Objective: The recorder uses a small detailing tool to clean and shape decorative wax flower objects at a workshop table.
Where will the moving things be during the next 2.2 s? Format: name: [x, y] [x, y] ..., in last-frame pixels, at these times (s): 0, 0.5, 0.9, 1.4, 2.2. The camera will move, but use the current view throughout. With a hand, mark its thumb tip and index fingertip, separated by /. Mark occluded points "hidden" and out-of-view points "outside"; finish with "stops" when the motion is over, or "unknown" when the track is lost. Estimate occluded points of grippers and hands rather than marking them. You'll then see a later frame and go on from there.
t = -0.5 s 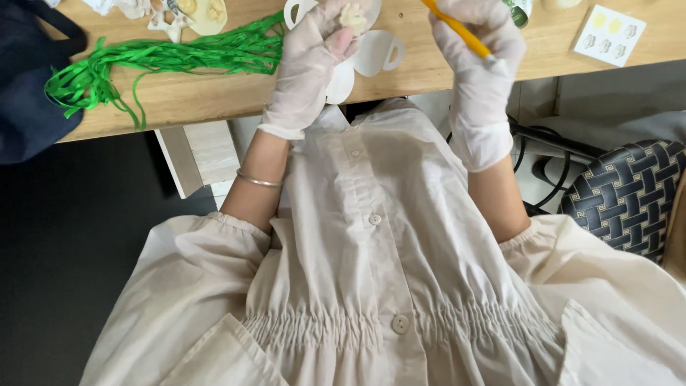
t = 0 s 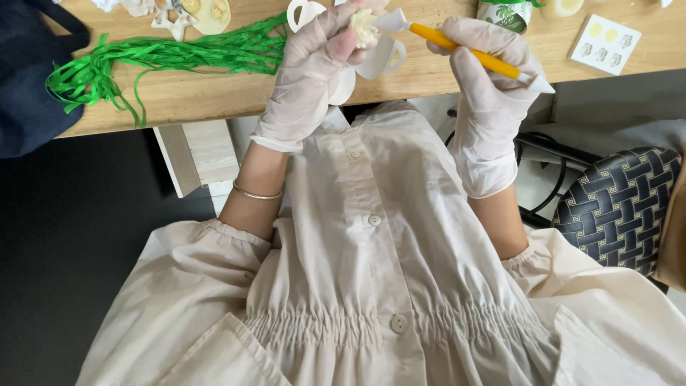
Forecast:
yellow detailing tool with white tips: [466, 51] [458, 57] [459, 58] [454, 60] [451, 65]
left hand: [350, 38]/[364, 3] [348, 35]/[367, 19] [345, 33]/[362, 11] [347, 37]/[363, 8] [338, 36]/[347, 1]
right hand: [462, 50]/[461, 32] [445, 56]/[444, 37] [446, 54]/[444, 38] [443, 52]/[441, 45] [440, 59]/[439, 51]

